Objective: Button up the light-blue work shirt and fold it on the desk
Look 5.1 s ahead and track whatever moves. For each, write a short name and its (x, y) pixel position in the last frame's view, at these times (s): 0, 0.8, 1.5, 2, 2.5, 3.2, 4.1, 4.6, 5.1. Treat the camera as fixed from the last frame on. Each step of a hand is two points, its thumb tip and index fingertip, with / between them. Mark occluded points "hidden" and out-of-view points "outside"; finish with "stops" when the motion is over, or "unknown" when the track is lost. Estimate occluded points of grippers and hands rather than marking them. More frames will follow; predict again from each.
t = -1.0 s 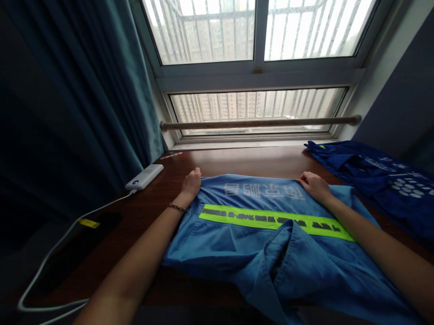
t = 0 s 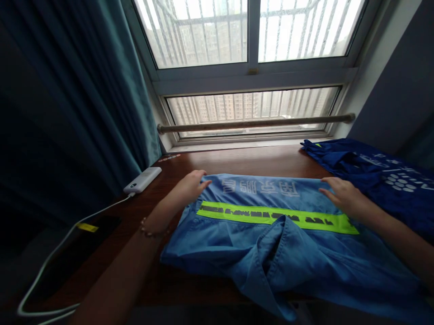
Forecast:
left hand: (211, 184)/(209, 179) (217, 312)/(228, 261) (226, 231)/(228, 227) (232, 252)/(234, 233) (233, 239)/(234, 229) (230, 238)/(232, 215) (233, 248)/(232, 247) unknown
right hand: (319, 196)/(317, 187) (341, 270)/(328, 241) (318, 256)/(325, 258) (318, 269)/(309, 250) (318, 256)/(304, 242) (329, 238)/(320, 231) (349, 268)/(333, 256) (337, 251)/(327, 238) (321, 249)/(326, 222)

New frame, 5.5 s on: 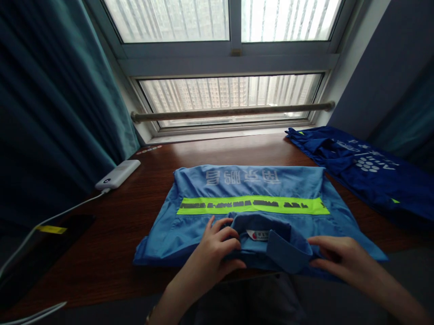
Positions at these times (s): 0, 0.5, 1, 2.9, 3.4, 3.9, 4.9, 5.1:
light-blue work shirt with neon stripe: (252, 216) (253, 215) (253, 216) hidden hidden (370, 160) (341, 152) (341, 152)
left hand: (242, 262)/(244, 255) (268, 257)/(272, 234) (277, 276)/(282, 280) unknown
right hand: (313, 259)/(303, 245) (289, 252)/(277, 238) (306, 256)/(306, 267) unknown

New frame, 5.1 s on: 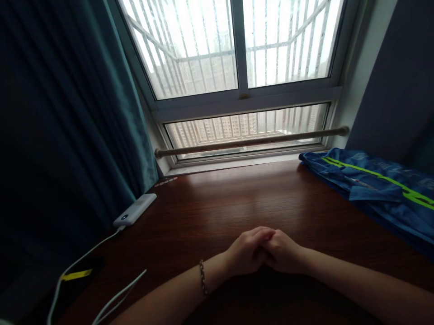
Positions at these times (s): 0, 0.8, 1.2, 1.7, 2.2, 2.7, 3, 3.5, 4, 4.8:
right hand: (262, 252)/(256, 249) (262, 254)/(261, 256) (263, 254)/(260, 257) (262, 255)/(261, 258) (263, 254)/(261, 257) (263, 254)/(262, 258) (263, 255)/(262, 258) (261, 257)/(255, 254) stops

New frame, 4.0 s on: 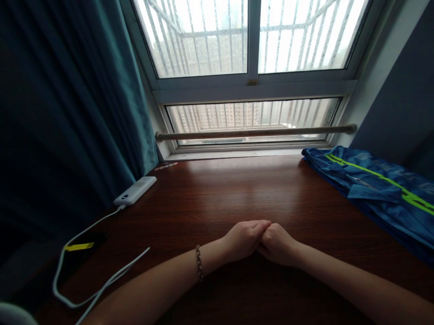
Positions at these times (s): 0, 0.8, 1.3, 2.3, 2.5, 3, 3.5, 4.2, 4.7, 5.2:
light-blue work shirt with neon stripe: (376, 185) (376, 185) (376, 185) (376, 185) (376, 185) (376, 185) (376, 185) (387, 190) (382, 196) (324, 221)
left hand: (263, 238)/(274, 224) (266, 238)/(274, 227) (266, 237)/(275, 226) (266, 238)/(275, 226) (265, 239)/(275, 226) (265, 238)/(275, 226) (265, 238)/(275, 225) (267, 235)/(274, 229) (265, 233)/(272, 221) (252, 217)/(257, 210)
right hand: (258, 244)/(256, 243) (258, 243)/(255, 241) (258, 243)/(257, 243) (258, 244)/(254, 242) (258, 243)/(256, 243) (258, 243)/(255, 242) (259, 243)/(257, 244) (345, 176)/(369, 173) (323, 176)/(324, 176) (283, 247)/(272, 229)

